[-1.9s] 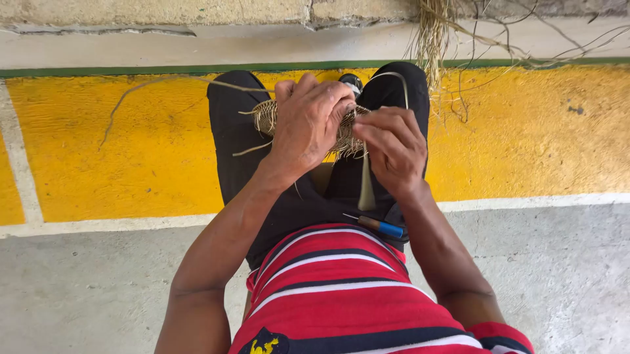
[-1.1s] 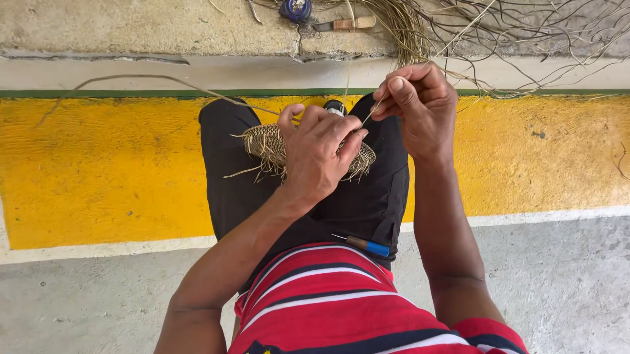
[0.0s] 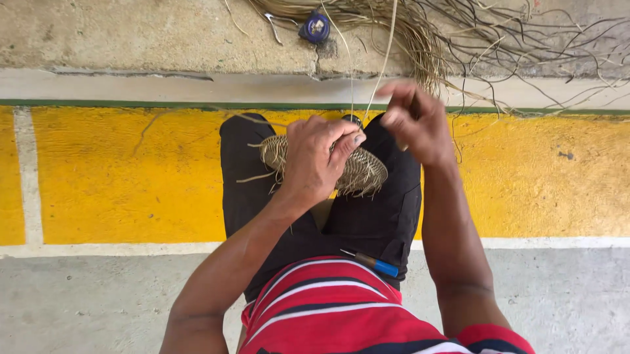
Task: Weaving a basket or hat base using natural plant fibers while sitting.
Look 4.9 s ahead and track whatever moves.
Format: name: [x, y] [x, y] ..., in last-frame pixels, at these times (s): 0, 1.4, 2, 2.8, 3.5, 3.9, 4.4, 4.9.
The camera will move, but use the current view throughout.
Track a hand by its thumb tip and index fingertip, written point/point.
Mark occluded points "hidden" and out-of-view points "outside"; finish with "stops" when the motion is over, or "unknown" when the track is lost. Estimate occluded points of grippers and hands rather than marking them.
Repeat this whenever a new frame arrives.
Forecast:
small wooden-handled knife: [401, 138] [426, 190] [398, 165] [419, 160] [390, 170] stops
long pale fiber strand: [382, 73] [403, 132] [395, 150] [390, 133] [391, 154] [403, 148] [404, 152] [406, 154]
left hand: [363, 139]/[358, 132] [383, 168]/[383, 174] [378, 176]/[370, 182] [376, 169]/[370, 171] [378, 174]/[374, 176] [376, 169]/[374, 180] [376, 173]/[375, 180] [378, 175]/[375, 183]
right hand: [384, 111]/[383, 94] [456, 163]/[414, 161] [396, 171]/[395, 152] [404, 156]/[415, 147] [393, 173]/[384, 152] [389, 174]/[385, 160] [389, 174]/[387, 158] [393, 175]/[391, 156]

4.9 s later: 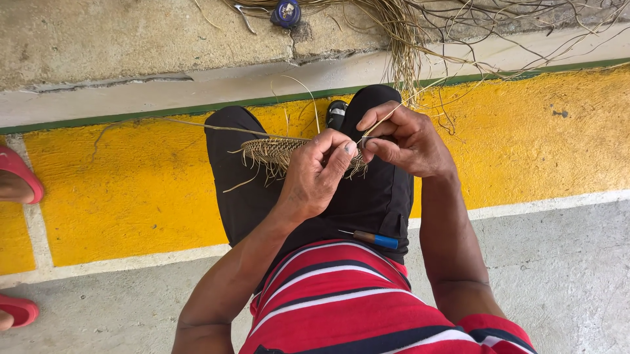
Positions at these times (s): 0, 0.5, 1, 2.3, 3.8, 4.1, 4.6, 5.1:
long pale fiber strand: [379, 121] [379, 119] [370, 111] [372, 119] [373, 116] [377, 115] [379, 117] [377, 121]
left hand: [352, 146]/[352, 155] [350, 146]/[353, 157] [347, 143]/[344, 137] [350, 144]/[346, 141] [346, 139]/[351, 148] [349, 143]/[353, 150] stops

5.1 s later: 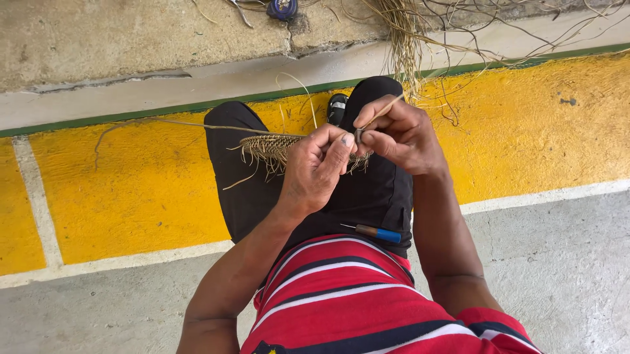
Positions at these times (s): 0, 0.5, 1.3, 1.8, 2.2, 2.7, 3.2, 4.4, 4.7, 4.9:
oval woven fiber base: [299, 151] [299, 151] [299, 151] [299, 151] [299, 151] [299, 151] [299, 151] [305, 137] [311, 138] [320, 136]
small wooden-handled knife: [360, 137] [359, 138] [363, 133] [385, 120] [361, 137] [387, 123] [331, 34] [331, 2] stops
long pale fiber strand: [377, 115] [376, 113] [375, 110] [375, 112] [372, 109] [369, 109] [379, 145] [393, 125] [407, 126] [393, 136]
left hand: [349, 140]/[353, 150] [349, 140]/[354, 149] [350, 141]/[354, 149] [350, 145]/[353, 155] [351, 138]/[352, 143] [347, 142]/[351, 151] [355, 161]/[355, 159] [276, 131]/[261, 128] [283, 121]/[274, 114] [287, 152]/[285, 147]
right hand: [366, 138]/[362, 122] [365, 140]/[360, 124] [369, 132]/[368, 122] [386, 119]/[385, 106] [367, 139]/[363, 123] [385, 104]/[385, 95] [334, 30]/[329, 33] [343, 135]/[342, 123] [346, 133]/[345, 123] [355, 131]/[351, 121]

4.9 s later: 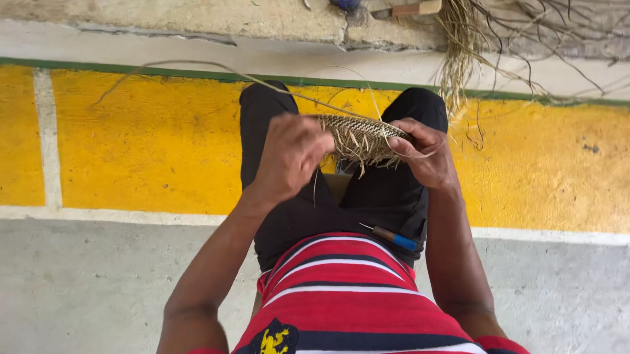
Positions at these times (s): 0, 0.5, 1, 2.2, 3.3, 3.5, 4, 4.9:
oval woven fiber base: [356, 139] [346, 155] [346, 161] [348, 157] [353, 140] [350, 145] [356, 133] [342, 138]
long pale fiber strand: [428, 153] [452, 166] [422, 211] [444, 155] [354, 177] hidden hidden [432, 129]
left hand: [326, 149]/[327, 143] [358, 174]/[354, 157] [334, 176]/[339, 160] [367, 149]/[374, 140] [379, 115]/[374, 113] [376, 120]/[373, 117] [381, 119]/[379, 115] [379, 104]/[378, 101]
right hand: [391, 141]/[389, 131] [382, 182]/[376, 166] [380, 183]/[377, 169] [395, 141]/[389, 127] [377, 7]/[384, 19] unknown

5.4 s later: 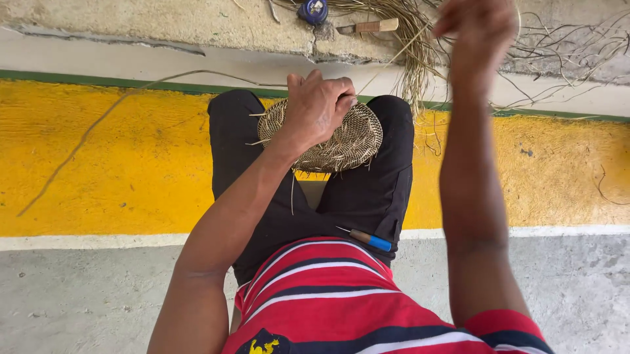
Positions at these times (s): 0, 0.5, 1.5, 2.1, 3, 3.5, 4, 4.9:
oval woven fiber base: [321, 136] [321, 132] [323, 140] [316, 138] [319, 151] [324, 162] [323, 155] [317, 143]
long pale fiber strand: [396, 57] hidden hidden [356, 123] [407, 193] [367, 213] [295, 175] [357, 128]
left hand: [353, 101]/[350, 102] [352, 105]/[347, 101] [351, 98]/[343, 107] [347, 133]/[344, 112] [340, 156]/[346, 125] [342, 177]/[354, 142] [343, 167]/[351, 134] [350, 141]/[356, 106]
right hand: outside/[456, 2] [598, 19]/outside [573, 179]/[583, 190] [356, 134]/[361, 130] [346, 151]/[351, 142] [352, 159]/[341, 154] [358, 130]/[356, 124] [356, 131]/[362, 124]

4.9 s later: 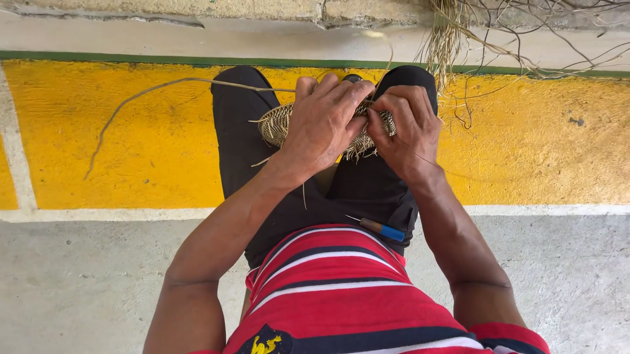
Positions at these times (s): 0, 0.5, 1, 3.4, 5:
oval woven fiber base: [327, 128] [334, 145] [331, 148] [338, 146] [331, 142]
long pale fiber strand: [372, 110] [415, 207] [332, 221] [329, 65] hidden
left hand: [364, 124]/[372, 84] [361, 154]/[368, 115] [355, 164]/[371, 134] [356, 150]/[363, 125] [352, 135]/[346, 110]
right hand: [371, 113]/[379, 105] [388, 131]/[384, 115] [369, 153]/[357, 144] [346, 5]/[350, 37] unknown

